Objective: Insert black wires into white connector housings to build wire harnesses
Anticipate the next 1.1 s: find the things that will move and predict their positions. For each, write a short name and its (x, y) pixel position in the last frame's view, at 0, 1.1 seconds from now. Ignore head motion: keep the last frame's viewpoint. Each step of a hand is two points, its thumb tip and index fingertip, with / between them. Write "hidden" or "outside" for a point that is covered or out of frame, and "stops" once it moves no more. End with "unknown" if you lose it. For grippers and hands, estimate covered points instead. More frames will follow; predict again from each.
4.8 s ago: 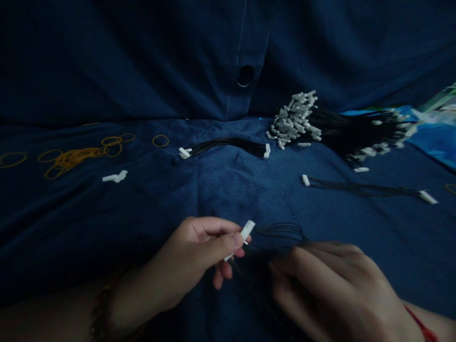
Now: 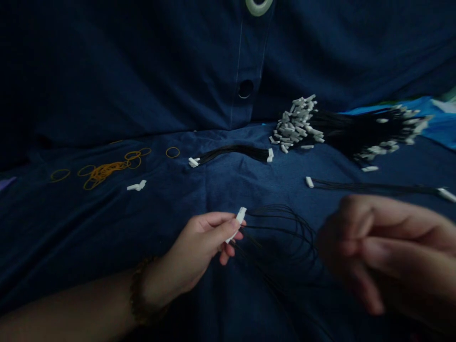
black wire harness with white connectors: (271, 237) (260, 236)
left hand: (243, 221)/(247, 226) (247, 231)/(253, 234)

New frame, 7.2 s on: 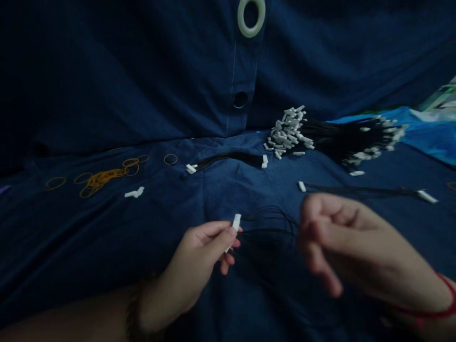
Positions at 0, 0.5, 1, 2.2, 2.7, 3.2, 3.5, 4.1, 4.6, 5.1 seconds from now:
left hand: (238, 227)/(243, 229) (249, 245)/(256, 262) (247, 243)/(254, 253) (236, 223)/(239, 227) (234, 220)/(237, 226) (237, 224)/(239, 226) (236, 224)/(239, 228) (236, 224)/(241, 229) (241, 230)/(247, 238) (250, 243)/(254, 258)
right hand: (316, 219)/(320, 229) (264, 264)/(267, 282) (272, 261)/(273, 277) (314, 240)/(302, 218) unknown

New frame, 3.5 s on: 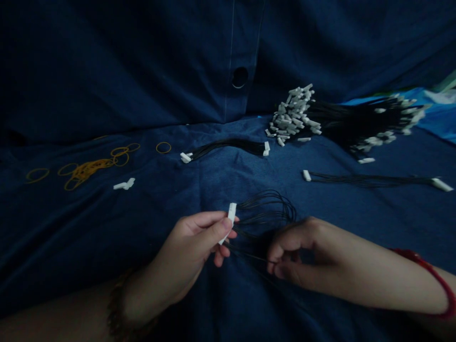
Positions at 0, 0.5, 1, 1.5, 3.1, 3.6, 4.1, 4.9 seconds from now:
black wire harness with white connectors: (256, 226) (266, 233) (270, 239) (261, 239) (272, 237) (271, 236) (276, 244) (262, 245)
left hand: (234, 219)/(238, 222) (234, 219)/(240, 224) (240, 225)/(246, 234) (250, 239)/(254, 256) (237, 219)/(241, 225) (237, 220)/(240, 226) (244, 228)/(247, 238) (246, 241)/(250, 257)

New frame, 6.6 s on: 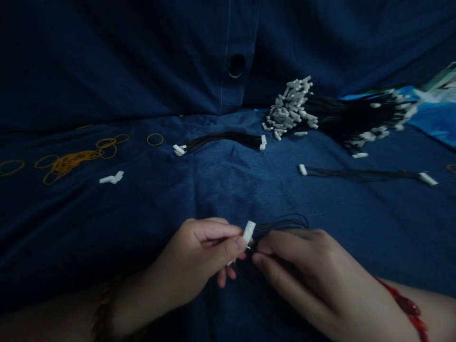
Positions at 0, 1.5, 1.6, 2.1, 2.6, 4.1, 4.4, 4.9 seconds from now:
black wire harness with white connectors: (261, 237) (258, 149) (246, 154) (247, 148) hidden hidden hidden hidden
small bundle of black wire harnesses: (222, 135) (222, 135) (222, 135) (222, 135) (221, 132) (219, 121) (219, 124) (343, 5)
left hand: (248, 241)/(250, 265) (185, 164)/(189, 162) (171, 152)/(177, 151) (184, 158)/(190, 156) (192, 153)/(190, 151) (191, 148)/(190, 133) (191, 146)/(190, 130) (194, 154)/(194, 131)
right hand: (262, 262)/(259, 277) (377, 120)/(354, 130) (342, 132)/(320, 142) (296, 148)/(293, 147) (248, 138)/(251, 130) (251, 135)/(254, 128) (252, 132)/(257, 127) outside/(398, 24)

